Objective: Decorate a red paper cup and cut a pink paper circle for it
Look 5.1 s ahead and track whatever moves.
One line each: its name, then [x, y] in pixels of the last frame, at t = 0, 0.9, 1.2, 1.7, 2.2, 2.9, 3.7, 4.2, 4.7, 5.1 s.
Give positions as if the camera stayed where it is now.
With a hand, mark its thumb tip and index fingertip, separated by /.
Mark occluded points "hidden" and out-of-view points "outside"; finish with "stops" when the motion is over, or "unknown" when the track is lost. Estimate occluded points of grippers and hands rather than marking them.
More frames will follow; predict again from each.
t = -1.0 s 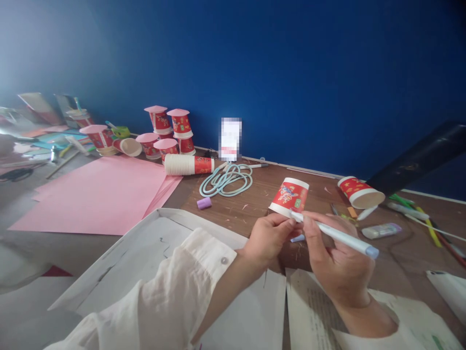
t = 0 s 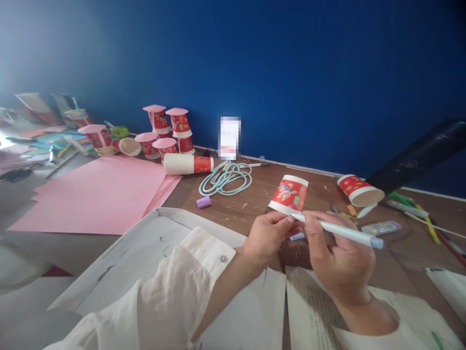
white marker with lavender end: [337, 229] [337, 230] [335, 229] [339, 228] [342, 227] [342, 226] [343, 227] [342, 226] [343, 226] [345, 224]

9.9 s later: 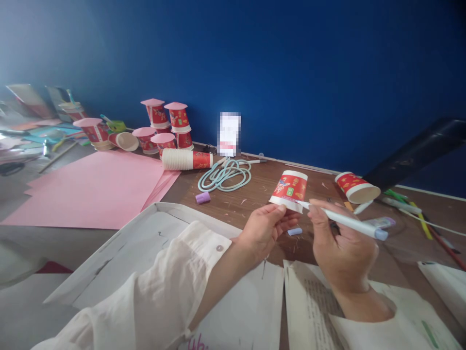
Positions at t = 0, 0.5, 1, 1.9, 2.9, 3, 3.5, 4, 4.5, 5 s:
white marker with lavender end: [342, 220] [342, 220] [354, 224] [349, 220] [347, 220] [347, 220] [347, 219] [340, 220] [358, 221] [352, 219]
right hand: [314, 208]/[309, 202] [314, 209]/[309, 204] [322, 210]/[316, 203] [318, 209]/[313, 204] [317, 210]/[311, 206] [317, 209]/[311, 205] [316, 209]/[310, 207] [311, 212]/[305, 207] [327, 209]/[320, 204] [321, 209]/[314, 207]

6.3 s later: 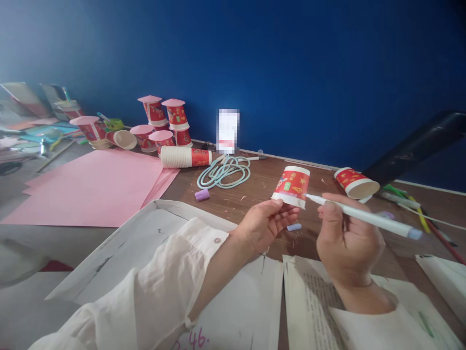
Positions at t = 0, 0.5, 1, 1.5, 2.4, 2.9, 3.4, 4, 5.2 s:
white marker with lavender end: [362, 215] [349, 211] [347, 212] [348, 210] [355, 214] [353, 212] [349, 211] [355, 213] [344, 212]
right hand: [327, 203]/[323, 196] [318, 203]/[313, 199] [317, 203]/[313, 197] [318, 204]/[314, 201] [323, 204]/[317, 198] [321, 204]/[315, 200] [317, 205]/[312, 200] [323, 204]/[317, 198] [316, 206]/[309, 202]

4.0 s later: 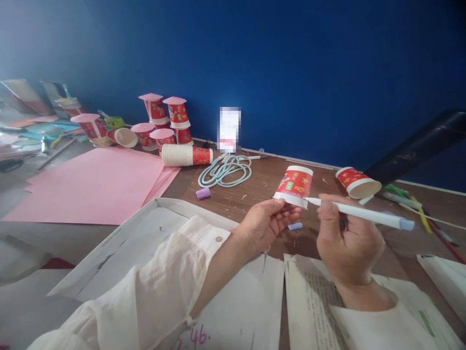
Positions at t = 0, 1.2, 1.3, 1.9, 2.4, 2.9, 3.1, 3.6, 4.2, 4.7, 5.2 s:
red patterned paper cup: [295, 186] [294, 185] [294, 184] [301, 183] [319, 200] [331, 199] [322, 201] [306, 199] stops
white marker with lavender end: [358, 212] [347, 211] [359, 215] [354, 206] [367, 212] [374, 211] [358, 205] [373, 208] [371, 213] stops
left hand: [284, 200]/[294, 202] [290, 198]/[296, 203] [289, 198]/[296, 203] [300, 200]/[304, 207] [326, 219]/[320, 230] [308, 188]/[333, 194] [305, 186]/[327, 190] [307, 193]/[309, 191] [314, 193]/[313, 191] [318, 194]/[316, 191] [319, 194]/[318, 191]
right hand: [325, 203]/[319, 197] [318, 205]/[311, 201] [324, 205]/[317, 198] [340, 190]/[340, 183] [349, 186]/[334, 182] [360, 187]/[345, 183] [341, 188]/[337, 185] [357, 196]/[359, 178] [342, 202]/[338, 190] [337, 201]/[334, 190] [338, 201]/[334, 190]

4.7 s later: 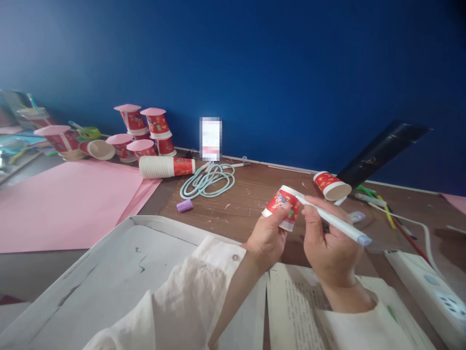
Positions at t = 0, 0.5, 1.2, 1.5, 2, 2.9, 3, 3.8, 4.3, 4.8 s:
white marker with lavender end: [332, 219] [333, 218] [333, 218] [332, 218] [331, 218] [327, 218] [326, 218] [325, 219] [324, 219] [346, 223]
right hand: [308, 208]/[305, 198] [309, 208]/[305, 198] [309, 207]/[304, 197] [308, 207]/[304, 198] [306, 208]/[302, 199] [303, 208]/[298, 201] [303, 208]/[299, 201] [301, 209]/[297, 203] [299, 210]/[295, 205] [314, 209]/[311, 200]

